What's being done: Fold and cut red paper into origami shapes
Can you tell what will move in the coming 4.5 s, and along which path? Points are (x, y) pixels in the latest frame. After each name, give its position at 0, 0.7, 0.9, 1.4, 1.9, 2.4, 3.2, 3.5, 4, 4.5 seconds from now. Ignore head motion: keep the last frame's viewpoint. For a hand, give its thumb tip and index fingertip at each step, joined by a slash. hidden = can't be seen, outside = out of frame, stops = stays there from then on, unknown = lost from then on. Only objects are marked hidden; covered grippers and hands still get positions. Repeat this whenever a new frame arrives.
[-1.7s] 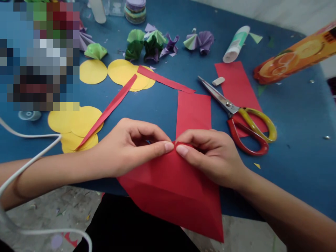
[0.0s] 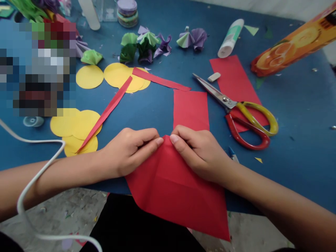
creased red paper sheet: (181, 188) (179, 180) (175, 175) (174, 174) (174, 175) (177, 174) stops
small red paper triangle: hidden (141, 160) (138, 156) (138, 155) (139, 154) (139, 152) (136, 148) (132, 146) (128, 146) (122, 146)
left hand: (158, 139)/(148, 152) (153, 133)/(140, 144) (151, 126)/(138, 138) (150, 127)/(136, 139) (149, 128)/(136, 140) (152, 130)/(142, 132) (135, 146)/(120, 158) (140, 166)/(125, 180) (135, 173)/(117, 186) (131, 172)/(107, 194)
right hand: (170, 136)/(177, 149) (172, 129)/(173, 128) (172, 127)/(176, 127) (172, 128)/(176, 128) (173, 129)/(176, 128) (173, 132)/(174, 115) (160, 162)/(161, 130) (160, 162)/(160, 130) unknown

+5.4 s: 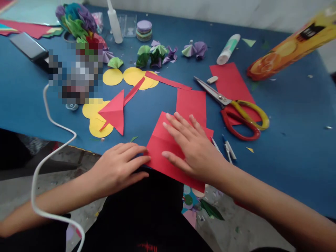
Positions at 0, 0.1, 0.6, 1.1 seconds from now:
creased red paper sheet: (176, 151) (179, 144) (197, 179) (148, 165)
left hand: (146, 168)/(148, 160) (143, 167)/(151, 163) (124, 187)/(99, 153) (150, 193)/(149, 180)
right hand: (163, 154)/(160, 126) (161, 170)/(159, 145) (239, 224)/(233, 208) (179, 199)/(176, 191)

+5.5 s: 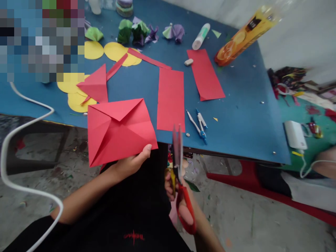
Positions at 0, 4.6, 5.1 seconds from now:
creased red paper sheet: (120, 131) (137, 117) (137, 117)

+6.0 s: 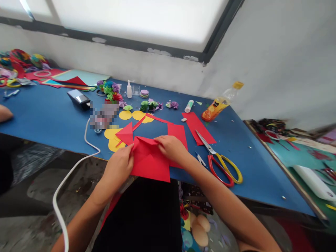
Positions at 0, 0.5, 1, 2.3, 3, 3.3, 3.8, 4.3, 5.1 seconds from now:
creased red paper sheet: (151, 158) (159, 148) (159, 134) (156, 143) (157, 143) (159, 144) (158, 143) (156, 147) (157, 142)
left hand: (132, 154)/(135, 144) (136, 144)/(137, 138) (132, 125)/(132, 120) (151, 154)/(152, 143) (167, 175)/(162, 158) (160, 174)/(157, 157) (147, 168)/(145, 154) (148, 145)/(152, 140) (152, 139)/(150, 125)
right hand: (158, 143)/(155, 140) (178, 122)/(175, 126) (188, 134)/(184, 128) (169, 155)/(166, 147) (165, 162)/(162, 157) (171, 163)/(168, 160) (172, 160)/(172, 157) (161, 160)/(157, 153) (162, 162)/(160, 155)

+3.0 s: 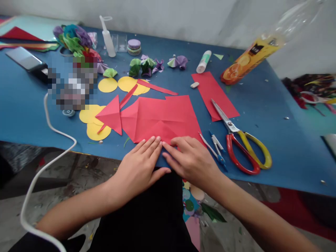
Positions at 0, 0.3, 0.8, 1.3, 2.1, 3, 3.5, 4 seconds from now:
creased red paper sheet: (158, 121) (159, 121) (159, 120) (157, 125) (157, 119) (160, 121) (162, 126) (158, 130)
left hand: (170, 167)/(163, 142) (160, 166)/(155, 142) (142, 160)/(140, 140) (142, 128)/(148, 118) (148, 117)/(146, 97) (130, 135)/(129, 106) (145, 136)/(155, 134) (150, 144)/(149, 144)
right hand: (167, 149)/(164, 141) (176, 150)/(171, 144) (177, 147)/(177, 141) (161, 146)/(155, 136) (163, 149)/(161, 139) (178, 143)/(171, 131) (172, 150)/(170, 127) (176, 140)/(177, 146)

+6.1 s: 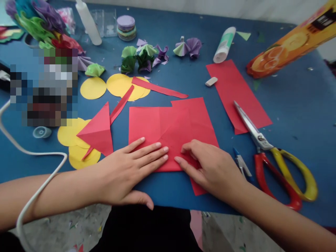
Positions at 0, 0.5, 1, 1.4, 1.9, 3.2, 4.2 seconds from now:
creased red paper sheet: (160, 137) (161, 138) (162, 141) (163, 141) (162, 141) (163, 155) (155, 168)
left hand: (155, 206)/(170, 158) (153, 205)/(174, 167) (152, 204)/(171, 166) (137, 204)/(148, 171) (124, 193)/(135, 174) (148, 132)/(130, 130) (105, 183)/(127, 175)
right hand: (179, 154)/(182, 153) (190, 173)/(182, 160) (172, 191)/(170, 173) (199, 183)/(191, 170) (216, 180)/(197, 164) (154, 207)/(157, 172) (189, 156)/(180, 154)

